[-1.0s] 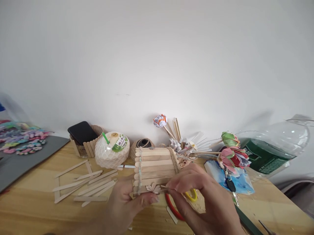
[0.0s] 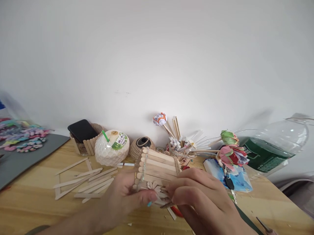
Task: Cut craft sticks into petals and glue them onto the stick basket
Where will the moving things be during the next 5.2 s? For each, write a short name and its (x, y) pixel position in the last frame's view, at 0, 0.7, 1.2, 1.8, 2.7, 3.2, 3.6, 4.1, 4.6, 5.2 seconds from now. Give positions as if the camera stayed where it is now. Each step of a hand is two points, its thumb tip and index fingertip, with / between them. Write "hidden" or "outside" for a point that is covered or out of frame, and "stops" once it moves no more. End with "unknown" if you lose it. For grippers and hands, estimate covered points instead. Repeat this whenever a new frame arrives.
craft stick basket with twine and wooden flower: (157, 174) (152, 170) (153, 175) (153, 178) stops
left hand: (157, 193)/(166, 187) (149, 181)/(146, 192) (158, 188)/(159, 178) (161, 198)/(168, 175) (162, 203)/(170, 174) (159, 203)/(170, 177) (157, 205)/(167, 179) (160, 207)/(169, 178) (161, 210)/(168, 174) (159, 201)/(170, 171)
right hand: (178, 194)/(173, 210) (188, 171)/(184, 182) (193, 164)/(186, 164) (174, 201)/(161, 186) (168, 193)/(179, 195) (169, 194)/(184, 191) (164, 191)/(184, 189) (163, 190)/(182, 189) (169, 196)/(180, 190) (167, 194)/(178, 187)

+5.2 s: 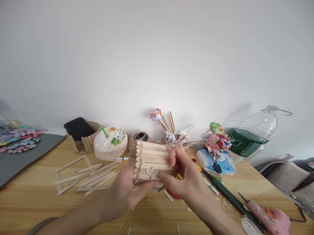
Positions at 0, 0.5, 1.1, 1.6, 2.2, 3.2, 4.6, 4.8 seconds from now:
craft stick basket with twine and wooden flower: (154, 164) (154, 165) (153, 162) (149, 159) (144, 159) (139, 158) (154, 163) (154, 163)
left hand: (159, 180)/(167, 156) (159, 182)/(168, 157) (155, 176)/(161, 160) (155, 174)/(158, 154) (153, 172)/(160, 156) (149, 171)/(157, 157) (158, 176)/(163, 162) (157, 177)/(162, 160)
right hand: (166, 174)/(175, 167) (167, 176)/(176, 168) (181, 168)/(175, 169) (165, 176)/(161, 166) (159, 174)/(153, 175) (161, 165)/(155, 173) (174, 179)/(160, 180) (171, 178)/(159, 178)

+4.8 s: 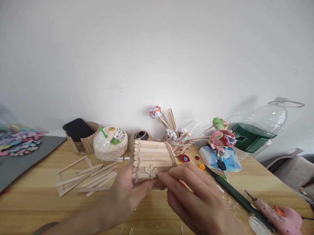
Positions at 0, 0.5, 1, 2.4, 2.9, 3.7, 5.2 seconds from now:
craft stick basket with twine and wooden flower: (154, 163) (154, 167) (156, 169) (156, 177) (150, 179) (151, 172) (159, 168)
left hand: (157, 178)/(161, 159) (160, 184)/(165, 163) (159, 184)/(166, 166) (159, 189)/(158, 178) (149, 188)/(156, 177) (151, 173)/(154, 166) (151, 164)/(163, 158)
right hand: (171, 179)/(159, 180) (167, 178)/(162, 189) (184, 182)/(187, 188) (171, 182)/(173, 177) (186, 172)/(180, 180) (189, 173)/(188, 186) (174, 177)/(179, 156)

